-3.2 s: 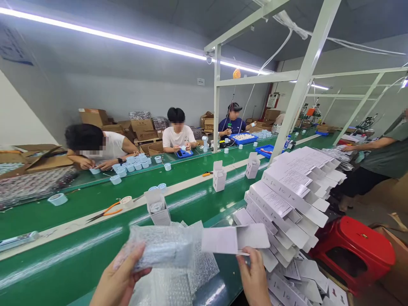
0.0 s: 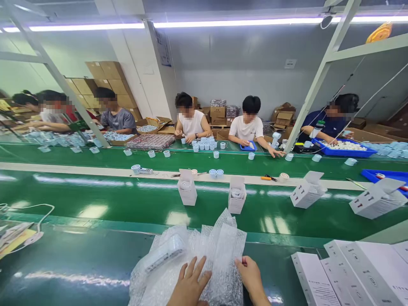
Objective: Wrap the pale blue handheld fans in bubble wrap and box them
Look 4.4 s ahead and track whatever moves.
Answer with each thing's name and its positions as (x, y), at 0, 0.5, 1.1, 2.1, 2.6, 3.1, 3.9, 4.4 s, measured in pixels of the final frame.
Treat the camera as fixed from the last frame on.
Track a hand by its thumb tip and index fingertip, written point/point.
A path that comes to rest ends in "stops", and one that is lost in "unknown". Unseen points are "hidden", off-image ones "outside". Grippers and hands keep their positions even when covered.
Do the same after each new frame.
pale blue handheld fan: hidden hidden (131, 275) (107, 281) outside outside outside outside
bubble wrap bag: (228, 259) (225, 262) (207, 282) (227, 289) (227, 289) (235, 281) (237, 276) (239, 276)
left hand: outside/(212, 276) outside/(221, 282) (129, 305)/(133, 293) (103, 297)/(105, 295) outside outside (241, 297)/(238, 304) outside
right hand: (238, 260)/(238, 265) (232, 249)/(233, 255) (219, 266)/(229, 254) (251, 277)/(251, 270) (265, 296)/(257, 287) outside outside/(249, 294) outside

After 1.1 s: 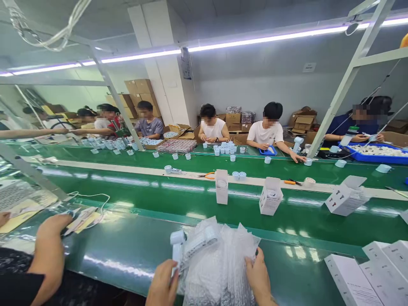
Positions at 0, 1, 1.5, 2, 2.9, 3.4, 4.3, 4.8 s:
pale blue handheld fan: (177, 251) (162, 251) (294, 284) outside outside outside outside outside
bubble wrap bag: (242, 263) (263, 269) (263, 269) (268, 267) (274, 256) (276, 256) (279, 258) (287, 266)
left hand: (178, 273)/(179, 266) (162, 262)/(160, 262) outside/(275, 300) (261, 293)/(262, 299) (279, 275)/(275, 282) (264, 287)/(273, 292) (275, 296)/(284, 301) (280, 289)/(285, 279)
right hand: (249, 255)/(256, 247) (283, 265)/(281, 262) (303, 275)/(292, 270) outside (287, 297)/(282, 281) (295, 298)/(284, 297) (297, 299)/(291, 305) (306, 302)/(294, 300)

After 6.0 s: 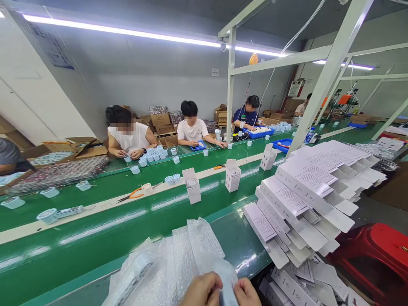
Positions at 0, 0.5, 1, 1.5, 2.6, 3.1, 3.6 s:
pale blue handheld fan: (226, 285) (214, 279) (209, 250) (204, 226) (173, 209) (144, 208) hidden
bubble wrap bag: (217, 274) (214, 277) (206, 249) (199, 225) (172, 208) (143, 207) hidden
white cardboard fan box: (264, 229) (264, 229) (254, 232) (214, 228) (168, 202) (140, 207) (143, 208)
right hand: (229, 281)/(234, 290) (233, 263)/(226, 264) (258, 250)/(249, 243) (218, 246)/(216, 239) (182, 215)/(175, 198) (148, 217)/(147, 200) (223, 255)/(227, 253)

